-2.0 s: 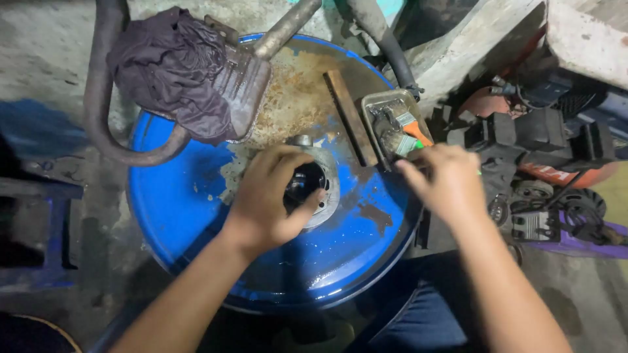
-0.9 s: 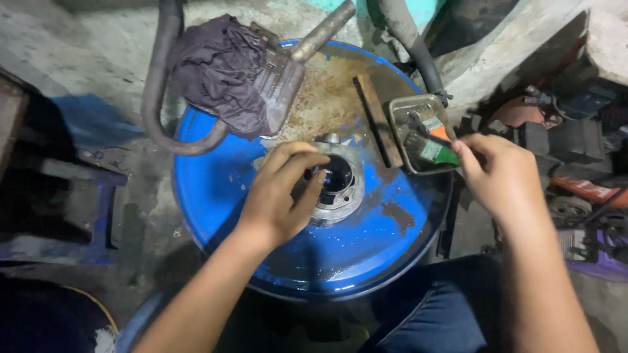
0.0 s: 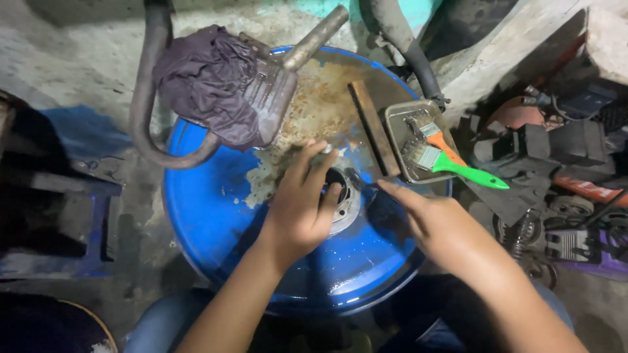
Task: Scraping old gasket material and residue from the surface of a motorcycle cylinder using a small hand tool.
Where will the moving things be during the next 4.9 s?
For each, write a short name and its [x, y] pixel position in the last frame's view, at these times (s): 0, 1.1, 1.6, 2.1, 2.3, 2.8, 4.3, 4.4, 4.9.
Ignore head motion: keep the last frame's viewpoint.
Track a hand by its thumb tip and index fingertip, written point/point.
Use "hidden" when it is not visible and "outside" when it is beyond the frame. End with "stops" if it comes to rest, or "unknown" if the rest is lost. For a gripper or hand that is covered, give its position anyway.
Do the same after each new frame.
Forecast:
small black scraping tool: [367, 183] [358, 181] [350, 170] [354, 173] [355, 176] [351, 169] [351, 171] [361, 181] [361, 179]
right hand: [410, 211]/[383, 185] [405, 232]/[366, 180] [378, 207]/[356, 169] [388, 211]/[364, 179] [390, 215]/[366, 180] [381, 205]/[361, 168] [380, 205]/[360, 172] [399, 212]/[375, 185] [394, 206]/[372, 181]

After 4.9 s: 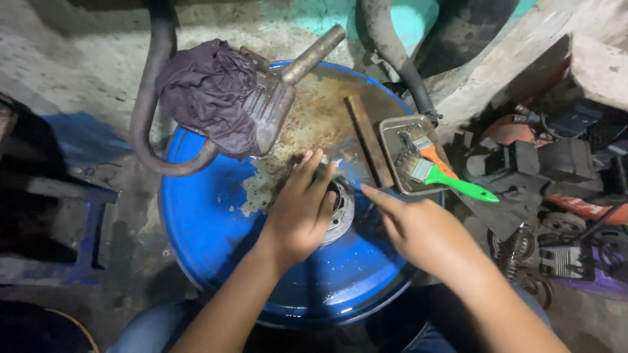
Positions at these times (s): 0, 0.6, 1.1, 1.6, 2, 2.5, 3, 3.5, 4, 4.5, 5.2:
small black scraping tool: [355, 188] [352, 186] [357, 192] [357, 185] [358, 188] [366, 197] [354, 187] [349, 185] [355, 191] [365, 187] [362, 215]
right hand: [387, 216]/[366, 191] [384, 217]/[363, 191] [391, 219]/[369, 196] [387, 209]/[367, 186] [386, 207]/[365, 193] [398, 208]/[377, 197] [383, 213]/[363, 192] [377, 219]/[359, 188] [382, 225]/[366, 193] [388, 207]/[371, 190] [383, 223]/[383, 217]

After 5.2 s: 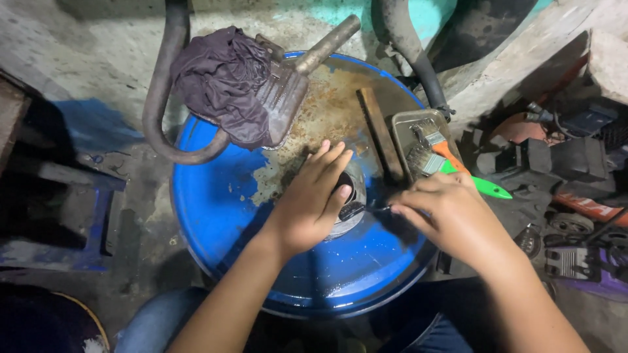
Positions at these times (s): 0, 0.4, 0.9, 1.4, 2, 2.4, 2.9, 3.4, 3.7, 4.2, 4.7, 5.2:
small black scraping tool: [373, 208] [369, 203] [361, 205] [368, 195] [378, 197] [364, 203] [359, 206] [366, 196] [358, 206] [362, 203] [374, 196] [377, 195]
right hand: [394, 216]/[394, 210] [380, 204]/[386, 199] [365, 212]/[375, 205] [377, 196]/[388, 188] [389, 196]/[400, 189] [370, 205]/[382, 197] [360, 212]/[374, 202] [373, 197]/[384, 189] [359, 213]/[370, 204] [365, 205]/[379, 197] [384, 195]/[398, 186] [386, 196]/[399, 188]

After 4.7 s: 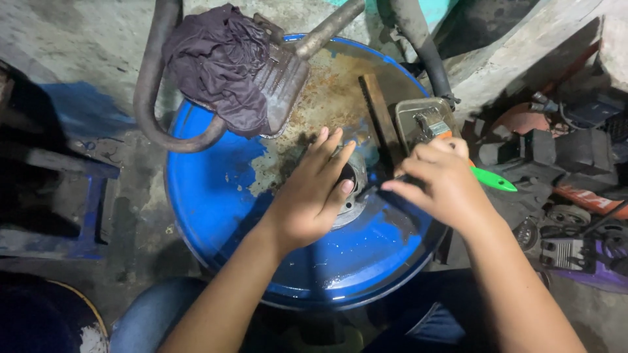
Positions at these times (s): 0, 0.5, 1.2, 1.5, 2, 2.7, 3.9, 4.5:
small black scraping tool: [376, 187] [379, 186] [378, 166] [376, 171] [373, 174] [363, 167] [363, 168] [376, 181]
right hand: [386, 186]/[400, 178] [388, 187]/[401, 179] [391, 170]/[405, 169] [395, 175]/[405, 175] [389, 183]/[392, 192] [375, 172]/[378, 182] [377, 173]/[385, 181] [396, 187]/[399, 196]

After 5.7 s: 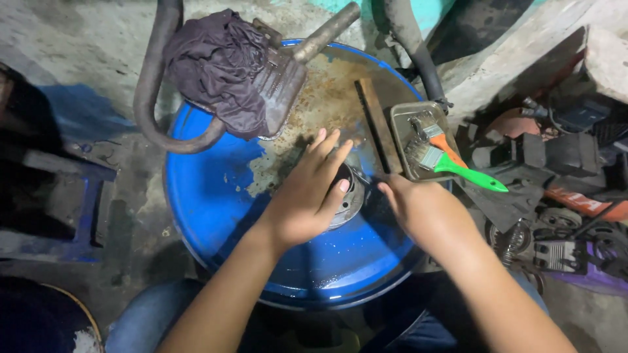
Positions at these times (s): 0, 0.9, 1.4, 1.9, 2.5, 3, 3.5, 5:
small black scraping tool: [369, 180] [369, 181] [367, 177] [370, 170] [361, 168] [366, 169] [372, 178] [419, 139]
left hand: [345, 181]/[352, 143] [353, 196]/[354, 154] [347, 191]/[357, 153] [359, 187]/[348, 153] [344, 205]/[347, 157] [351, 203]/[339, 159] [359, 199]/[335, 160] [337, 187]/[335, 163]
right hand: [388, 188]/[387, 188] [388, 189]/[396, 198] [384, 181]/[392, 192] [383, 184]/[389, 182] [373, 181]/[370, 177] [381, 179]/[370, 171] [390, 185]/[380, 180] [417, 147]/[423, 146]

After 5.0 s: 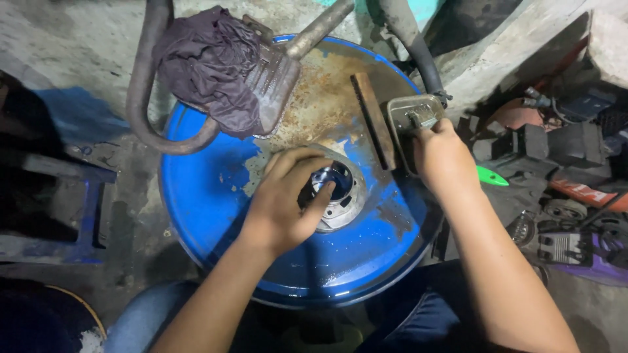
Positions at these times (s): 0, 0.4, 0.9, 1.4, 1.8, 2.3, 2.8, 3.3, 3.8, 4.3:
grey metal motorcycle cylinder: [332, 185] [329, 186] [329, 188] [328, 186] [329, 186] [329, 186] [327, 187] [327, 187] [320, 188] [318, 188]
small black scraping tool: [417, 133] [425, 125] [427, 135] [381, 203] [356, 211] [355, 208] [344, 210] [334, 220] [351, 214] [326, 214]
left hand: [331, 186]/[329, 161] [325, 183]/[326, 160] [306, 174]/[316, 149] [304, 175]/[315, 151] [324, 204]/[326, 196] [321, 200]/[323, 196] [326, 198]/[324, 197] [326, 200]/[325, 201] [297, 182]/[308, 172] [292, 182]/[310, 169]
right hand: [415, 142]/[422, 141] [441, 137]/[449, 135] [439, 149]/[447, 147] [412, 215]/[401, 209] [370, 224]/[366, 214] [369, 217]/[367, 217] [356, 221]/[358, 217] [342, 229]/[363, 223] [380, 243]/[365, 219] [360, 244]/[343, 217]

